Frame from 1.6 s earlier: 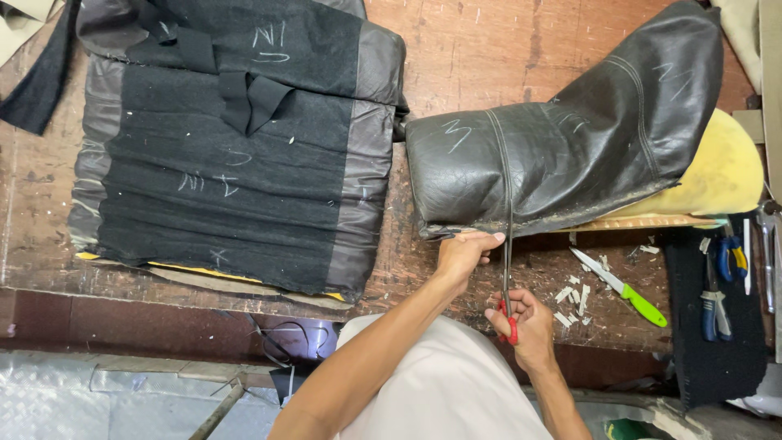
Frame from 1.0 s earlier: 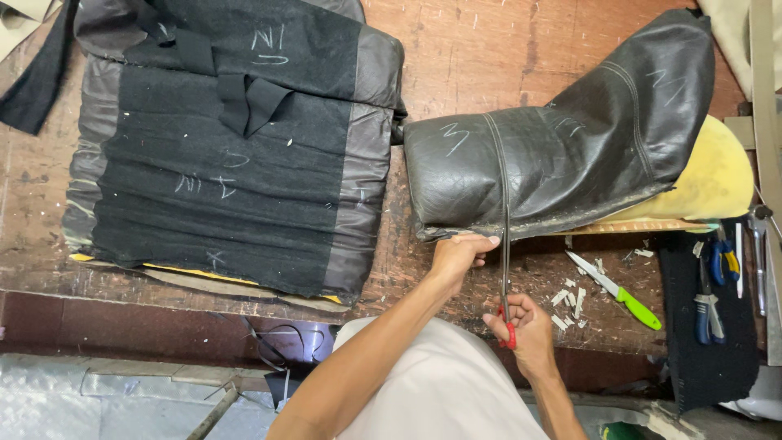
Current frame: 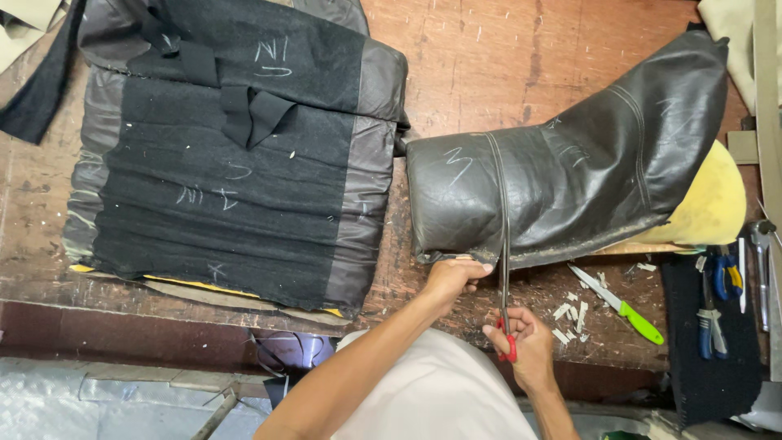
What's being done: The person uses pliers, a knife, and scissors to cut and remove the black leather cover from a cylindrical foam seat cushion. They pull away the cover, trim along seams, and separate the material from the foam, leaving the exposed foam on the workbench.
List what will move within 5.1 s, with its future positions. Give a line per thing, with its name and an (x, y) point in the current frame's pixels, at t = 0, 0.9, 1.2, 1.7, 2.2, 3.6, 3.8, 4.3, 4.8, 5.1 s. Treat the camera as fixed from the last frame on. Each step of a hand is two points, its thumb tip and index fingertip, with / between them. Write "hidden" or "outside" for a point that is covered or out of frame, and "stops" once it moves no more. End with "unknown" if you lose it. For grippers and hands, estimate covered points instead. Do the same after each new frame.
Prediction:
red-handled scissors: (505, 308) (500, 299) (499, 302) (496, 297) (477, 280) (504, 289) (504, 285) (503, 290) (506, 280) (510, 284)
black leather cushion cover: (593, 169) (597, 174) (598, 177) (597, 182) (601, 181) (608, 184) (608, 182) stops
yellow cylindrical foam cushion: (579, 198) (574, 201) (573, 204) (570, 206) (574, 209) (568, 209) stops
left hand: (490, 267)/(487, 273) (476, 274)/(476, 277) (473, 277)/(472, 278) (469, 282)/(471, 283) (535, 264)/(541, 242) (555, 265)/(559, 251) (557, 266)/(563, 251) (555, 270)/(562, 253) (560, 269)/(569, 247) (564, 269)/(572, 248)
right hand: (485, 328)/(496, 314) (483, 319)/(492, 303) (483, 324)/(492, 308) (481, 321)/(488, 306) (480, 312)/(486, 303) (490, 335)/(504, 333) (494, 326)/(500, 320) (494, 333)/(498, 325) (508, 302)/(508, 287) (511, 306)/(510, 296)

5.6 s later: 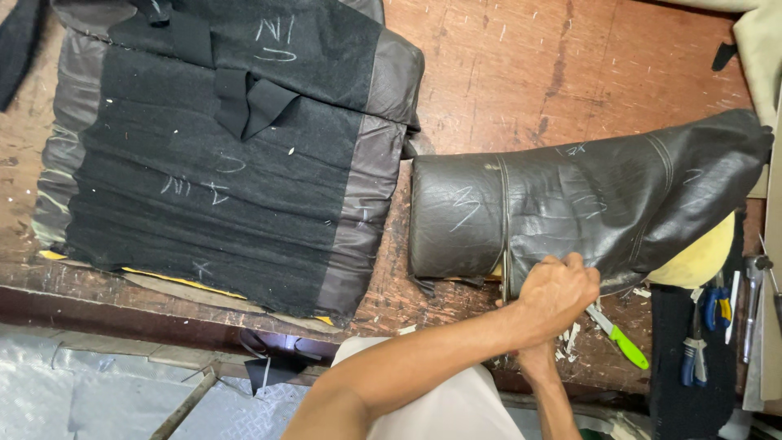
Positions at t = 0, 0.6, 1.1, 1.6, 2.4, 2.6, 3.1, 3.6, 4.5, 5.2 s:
red-handled scissors: (507, 297) (508, 293) (513, 292) (512, 303) (511, 297) (511, 288) (510, 280) (509, 290) (490, 349) (473, 291)
black leather cushion cover: (618, 205) (620, 205) (621, 207) (622, 209) (627, 211) (626, 211) (624, 211) (628, 201) (684, 288) (677, 278)
yellow cylindrical foam cushion: (574, 229) (575, 228) (575, 228) (573, 232) (574, 232) (574, 232) (572, 235) (572, 227) (632, 257) (625, 239)
left hand: (564, 292)/(573, 274) (557, 298)/(574, 271) (563, 289)/(577, 264) (495, 289)/(496, 271) (496, 289)/(504, 285) (497, 292)/(504, 288) (499, 298)/(508, 294) (481, 262)/(470, 260) (576, 232)/(567, 210) (551, 172)/(526, 148)
right hand: (506, 315)/(507, 300) (507, 321)/(512, 305) (503, 331)/(506, 324) (495, 337)/(503, 321) (493, 325)/(500, 313) (492, 315)/(498, 304) (495, 303)/(501, 294) (494, 315)/(502, 302) (476, 363)/(494, 350) (447, 316)/(468, 297)

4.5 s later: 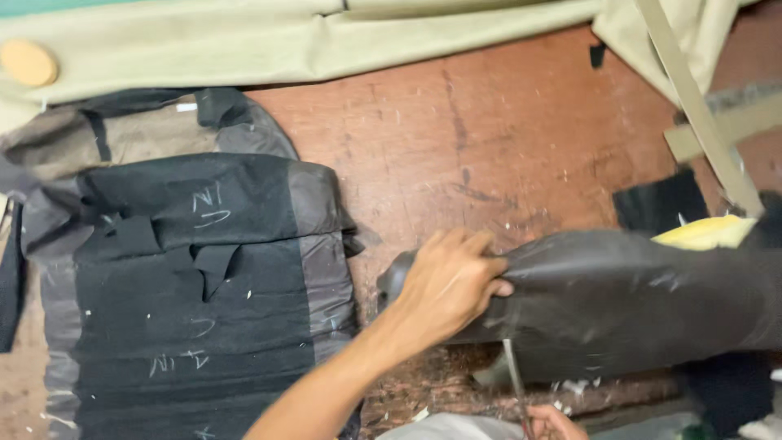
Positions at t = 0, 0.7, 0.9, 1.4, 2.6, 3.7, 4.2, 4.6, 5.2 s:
red-handled scissors: (519, 397) (474, 348) (476, 337) (489, 334) (496, 344) (501, 339) (497, 356) (502, 358) (507, 381)
black leather cushion cover: (635, 299) (631, 286) (626, 270) (628, 264) (639, 271) (643, 277) (649, 290) (651, 309) (652, 337)
yellow cylindrical foam cushion: (580, 281) (571, 263) (565, 253) (568, 248) (571, 255) (575, 258) (577, 264) (582, 278) (592, 293)
left hand: (506, 289)/(493, 270) (467, 240)/(440, 224) (466, 222)/(437, 211) (470, 221)/(442, 213) (472, 222)/(443, 213) (473, 228)/(444, 220) (475, 238)/(443, 227) (478, 266)/(448, 243) (479, 300)/(453, 271)
right hand: (510, 419)/(524, 397) (458, 384)/(471, 356) (455, 368)/(469, 338) (467, 361)/(482, 329) (472, 370)/(484, 347) (475, 366)/(490, 340) (474, 386)/(486, 363) (478, 386)/(491, 361) (483, 417)/(496, 394)

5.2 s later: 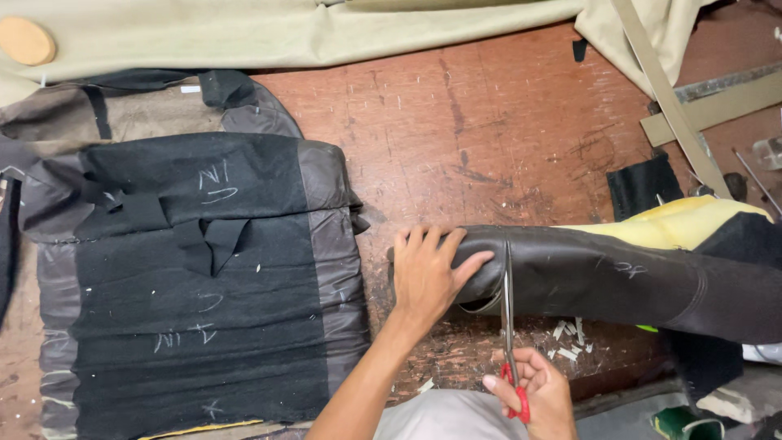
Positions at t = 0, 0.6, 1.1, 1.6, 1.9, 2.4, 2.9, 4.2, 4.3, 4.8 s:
red-handled scissors: (508, 345) (503, 360) (505, 356) (509, 352) (507, 352) (510, 331) (509, 315) (516, 299) (513, 300) (570, 322)
black leather cushion cover: (641, 284) (651, 293) (652, 301) (647, 301) (649, 304) (647, 305) (649, 305) (678, 318) stops
yellow cylindrical foam cushion: (586, 251) (592, 257) (593, 261) (593, 265) (593, 267) (593, 265) (594, 267) (591, 277) (589, 276) (528, 130)
left hand: (487, 256)/(462, 232) (489, 268)/(463, 240) (494, 242)/(484, 233) (491, 247)/(487, 233) (490, 251)/(487, 236) (492, 253)/(489, 238) (491, 257)/(489, 242) (433, 328)/(453, 268) (435, 314)/(451, 260) (403, 93)/(397, 67)
right hand: (487, 379)/(498, 358) (478, 392)/(490, 372) (483, 392)/(495, 371) (489, 383)/(498, 360) (485, 388)/(495, 365) (490, 368)/(497, 348) (491, 354)/(497, 333) (486, 328)/(504, 306) (488, 327)/(507, 305) (543, 335)/(562, 326)

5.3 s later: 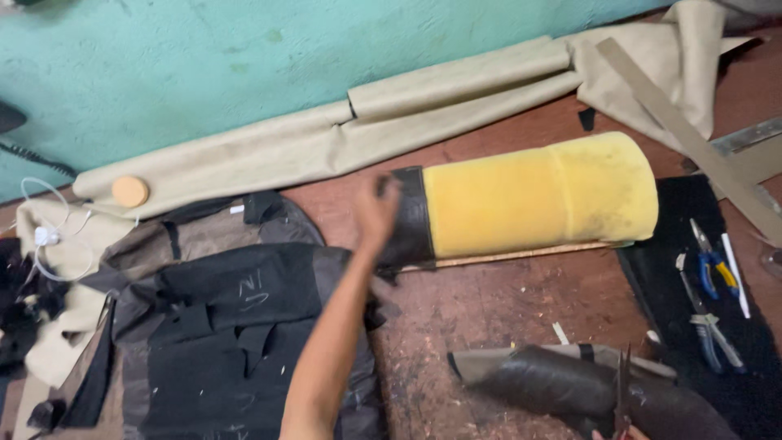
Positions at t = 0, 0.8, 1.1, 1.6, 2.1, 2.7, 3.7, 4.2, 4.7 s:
red-handled scissors: outside outside outside (760, 429) (744, 360) outside outside outside outside
black leather cushion cover: (593, 394) (634, 438) (591, 269) (495, 266) (503, 324) stops
yellow cylindrical foam cushion: (516, 202) (495, 187) stops
black rectangular fabric piece: (696, 299) (696, 299) (696, 299) (696, 299) (696, 299) (696, 299) (696, 299) (696, 299) (685, 327)
blue and yellow pliers: (712, 260) (712, 260) (712, 260) (712, 260) (712, 260) (712, 260) (712, 260) (712, 260) (696, 278)
blue and grey bent-nose pliers: (706, 325) (706, 325) (706, 325) (706, 325) (706, 325) (706, 325) (706, 325) (706, 325) (671, 328)
thin white stick: (736, 275) (736, 275) (736, 275) (736, 275) (736, 275) (736, 275) (736, 275) (736, 275) (721, 298)
left hand: (399, 197)/(393, 186) (487, 369)/(500, 341) (428, 237)/(478, 198) (477, 324)/(498, 303) (553, 400)/(552, 369) outside/(597, 425) (656, 426)/(621, 399) (656, 412)/(622, 395) (606, 394)/(592, 377)

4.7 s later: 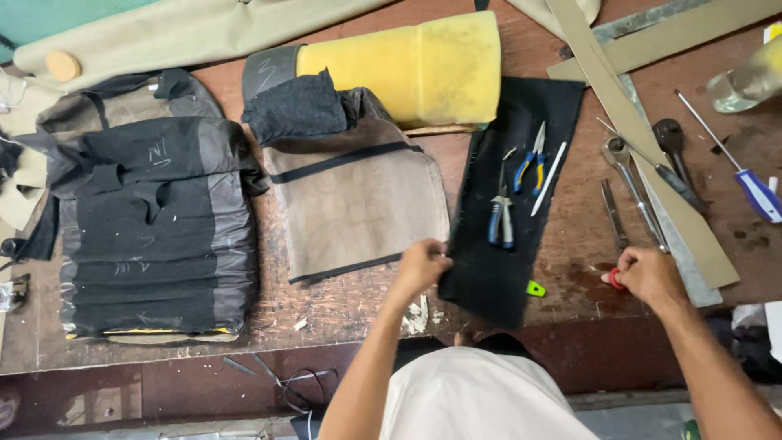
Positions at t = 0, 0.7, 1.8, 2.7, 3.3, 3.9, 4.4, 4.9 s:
red-handled scissors: (620, 238) (599, 241) stops
black rectangular fabric piece: (507, 202) (484, 216) (414, 244) (227, 228) (297, 245) (332, 228) (348, 219) (351, 232)
blue and yellow pliers: (533, 160) (526, 176) (524, 197) stops
blue and grey bent-nose pliers: (502, 205) (519, 220) (531, 245) stops
thin white stick: (549, 178) (545, 196) (553, 213) stops
left hand: (449, 263)/(443, 251) (462, 173)/(459, 169) (366, 205)/(377, 187) (195, 180)/(186, 160) (250, 168)/(244, 156) (319, 170)/(303, 152) (346, 164)/(336, 146) (346, 186)/(333, 172)
right hand: (604, 275)/(625, 274) (567, 223)/(575, 203) (430, 165)/(395, 142) (239, 211)/(241, 151) (328, 169)/(324, 153) (366, 166)/(370, 153) (379, 162)/(382, 151) (387, 162)/(391, 156)

